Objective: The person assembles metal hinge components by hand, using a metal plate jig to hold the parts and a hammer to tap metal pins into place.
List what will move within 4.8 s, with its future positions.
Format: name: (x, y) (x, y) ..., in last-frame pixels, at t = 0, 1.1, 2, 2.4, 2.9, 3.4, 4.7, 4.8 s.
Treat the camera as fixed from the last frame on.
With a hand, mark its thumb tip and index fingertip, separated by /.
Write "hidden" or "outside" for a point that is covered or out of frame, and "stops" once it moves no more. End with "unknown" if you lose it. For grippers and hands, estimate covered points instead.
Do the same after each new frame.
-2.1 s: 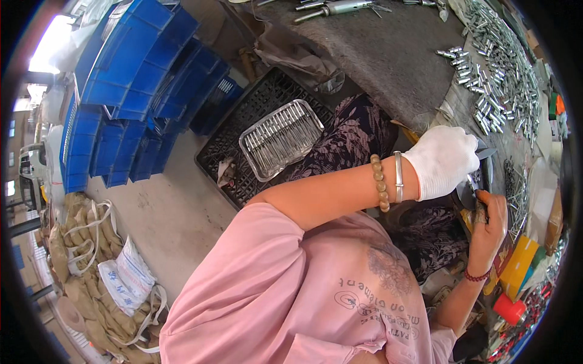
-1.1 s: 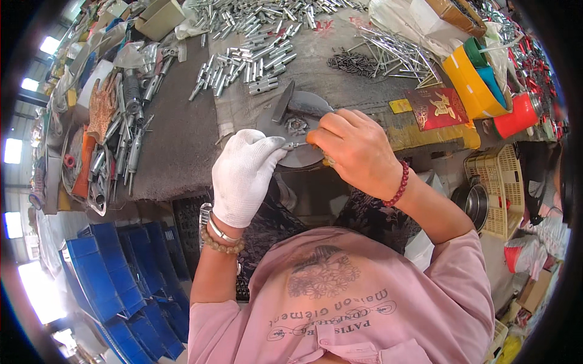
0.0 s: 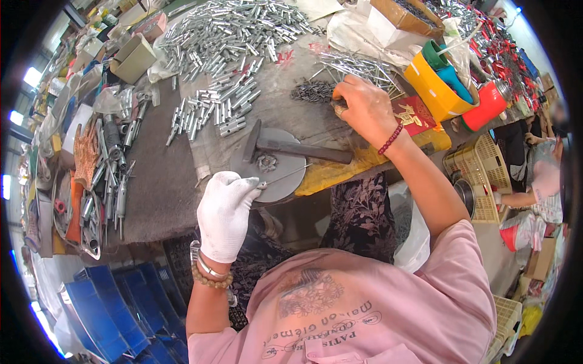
dark-handled hammer: (287, 148) (287, 148) (287, 148) (278, 137) (281, 178) (284, 147) stops
silver cylindrical hinge body: (258, 186) (262, 185) (252, 185) (263, 177) (259, 181) (262, 186) (216, 226) (201, 237)
thin steel rod: (288, 174) hidden hidden hidden (308, 169) (285, 186) (243, 251) (230, 260)
left hand: (251, 194)/(251, 182) (262, 195)/(255, 189) (251, 194)/(250, 186) (257, 185)/(256, 176) (256, 193)/(254, 182) (257, 193)/(255, 182) (223, 242)/(204, 214) (208, 250)/(189, 229)
right hand: (338, 107)/(339, 97) (282, 178)/(271, 171) (274, 200)/(263, 184) (308, 154)/(298, 140) (328, 187)/(292, 173) (314, 192)/(306, 184) (275, 243)/(263, 230) (289, 207)/(273, 191)

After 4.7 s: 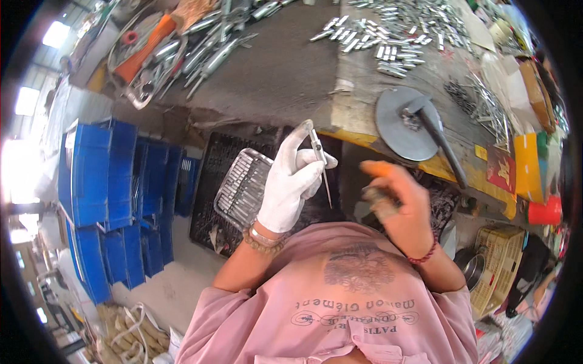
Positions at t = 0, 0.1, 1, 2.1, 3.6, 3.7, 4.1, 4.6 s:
silver cylindrical hinge body: (316, 144) (285, 146) (229, 199) hidden hidden hidden hidden hidden
thin steel rod: (327, 185) (300, 185) hidden hidden hidden hidden hidden hidden
left hand: (318, 163)/(305, 125) (287, 161)/(273, 131) (234, 200)/(225, 195) (254, 195)/(249, 198) (252, 195)/(253, 195) (252, 195)/(253, 195) (249, 191)/(247, 193) (256, 189)/(250, 197)
right hand: (368, 195)/(368, 176) (402, 172)/(402, 148) (429, 138)/(439, 118) (420, 143)/(419, 121) (420, 144)/(419, 121) unknown

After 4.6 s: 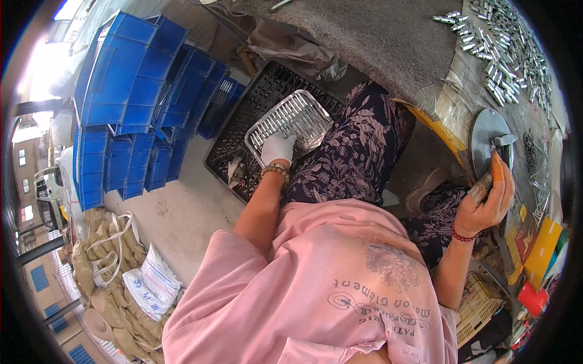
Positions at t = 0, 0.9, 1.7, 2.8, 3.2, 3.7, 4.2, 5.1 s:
silver cylindrical hinge body: hidden hidden hidden hidden hidden (478, 83) (472, 124) (465, 141)
left hand: (295, 136)/(285, 141) (291, 135)/(290, 139) (289, 135)/(291, 139) (261, 102)/(258, 98) (472, 82)/(474, 74) (475, 92)/(477, 83) (472, 122)/(475, 114) (457, 142)/(465, 134)
right hand: (488, 175)/(497, 153) (488, 174)/(496, 153) (489, 174)/(496, 152) (470, 179)/(483, 156) (476, 199)/(493, 181) (531, 204)/(535, 199) (531, 193)/(537, 185) (486, 181)/(487, 176)

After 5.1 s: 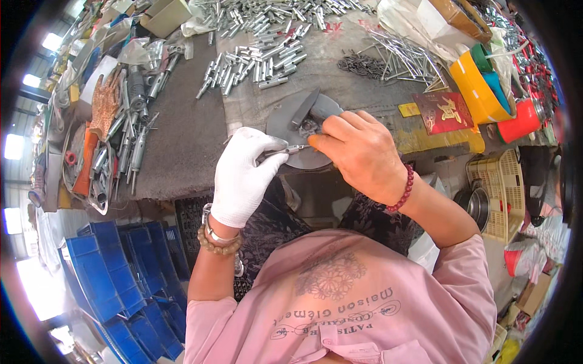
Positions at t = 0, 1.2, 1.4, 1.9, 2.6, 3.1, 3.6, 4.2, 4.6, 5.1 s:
dark-handled hammer: (321, 113) (321, 113) (321, 113) (321, 113) (321, 113) (327, 130) (328, 122) stops
silver cylindrical hinge body: (285, 150) (289, 154) (289, 154) (295, 151) (295, 151) (293, 149) (294, 150) (295, 153) (284, 164) (201, 251)
thin steel rod: (306, 147) (325, 146) (324, 146) (320, 147) (313, 149) (323, 147) (323, 144) (317, 180) (303, 194) hidden
left hand: (280, 158)/(280, 146) (282, 162)/(282, 155) (282, 162)/(280, 155) (286, 162)/(284, 154) (285, 160)/(283, 152) (287, 160)/(285, 152) (287, 159)/(284, 150) (280, 173)/(266, 144) (287, 180)/(264, 153) (207, 253)/(197, 251)
right hand: (330, 151)/(326, 148) (382, 85)/(382, 76) (383, 85)/(384, 78) (323, 144)/(309, 139) (327, 144)/(314, 130) (367, 159)/(337, 129) (364, 143)/(334, 115) (328, 203)/(322, 189) (316, 216)/(307, 199) (337, 156)/(325, 137)

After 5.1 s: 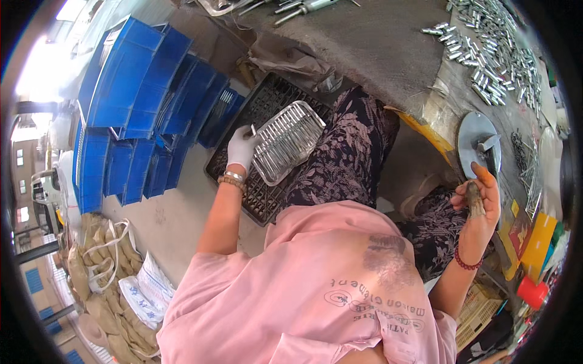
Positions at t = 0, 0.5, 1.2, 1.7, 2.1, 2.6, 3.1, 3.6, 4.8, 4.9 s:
silver cylindrical hinge body: (253, 132) (257, 144) hidden hidden hidden hidden hidden hidden hidden hidden
silver cylindrical hinge body: hidden hidden hidden (451, 44) (468, 114) (451, 137) (452, 143) (452, 146) (446, 139) (446, 138)
thin steel rod: hidden hidden hidden hidden (528, 150) (478, 169) (470, 164) (469, 163) (460, 158) (460, 158)
left hand: (258, 139)/(248, 129) (262, 147)/(254, 140) (438, 57)/(435, 44) (452, 55)/(448, 43) (470, 120)/(471, 110) (446, 141)/(452, 132) (444, 142)/(452, 133) (444, 148)/(452, 139) (435, 143)/(442, 133) (436, 140)/(441, 133)
right hand: (470, 186)/(472, 165) (475, 185)/(476, 165) (451, 201)/(455, 176) (518, 200)/(522, 192) (525, 176)/(526, 170) (484, 197)/(485, 191) (477, 190)/(479, 185) (474, 187)/(476, 184) (512, 167)/(513, 165) (512, 167)/(513, 164)

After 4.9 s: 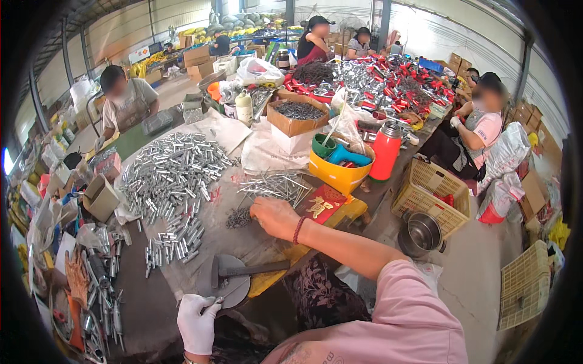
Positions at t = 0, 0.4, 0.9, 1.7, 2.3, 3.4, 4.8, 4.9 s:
dark-handled hammer: (244, 270) (244, 270) (244, 270) (244, 270) (244, 270) (228, 289) (239, 255) (239, 255)
right hand: (259, 218)/(257, 217) (249, 237)/(244, 233) (228, 289)/(218, 290) (232, 295)/(222, 295) (239, 286)/(222, 288) (264, 290)/(231, 287) (262, 279)/(250, 279) (262, 281)/(250, 281)

